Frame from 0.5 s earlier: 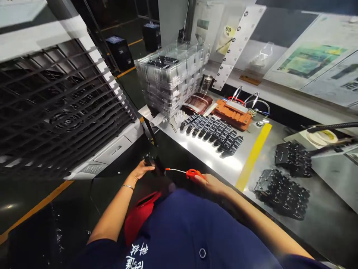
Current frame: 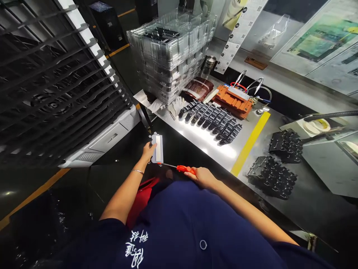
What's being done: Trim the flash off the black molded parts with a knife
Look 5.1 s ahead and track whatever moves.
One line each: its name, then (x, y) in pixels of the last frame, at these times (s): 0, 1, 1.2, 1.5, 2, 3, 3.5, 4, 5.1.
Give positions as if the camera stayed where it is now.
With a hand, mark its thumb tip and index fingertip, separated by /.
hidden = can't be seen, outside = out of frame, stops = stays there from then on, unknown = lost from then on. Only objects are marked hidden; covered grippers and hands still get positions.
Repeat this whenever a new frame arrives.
red air blow gun: (185, 170) (193, 167) (198, 173) (240, 183) (281, 195) hidden hidden (180, 167) (212, 176)
black molded part: (155, 155) (162, 161) (158, 160) (186, 165) (243, 143) hidden hidden (240, 146) (240, 146)
black molded part: (230, 134) (230, 134) (230, 134) (230, 134) (230, 134) (160, 163) (150, 156) (156, 149) (169, 156)
right hand: (184, 173)/(192, 178) (192, 169)/(198, 176) (198, 176)/(204, 184) (243, 185)/(246, 198) (294, 199)/(267, 202) unknown

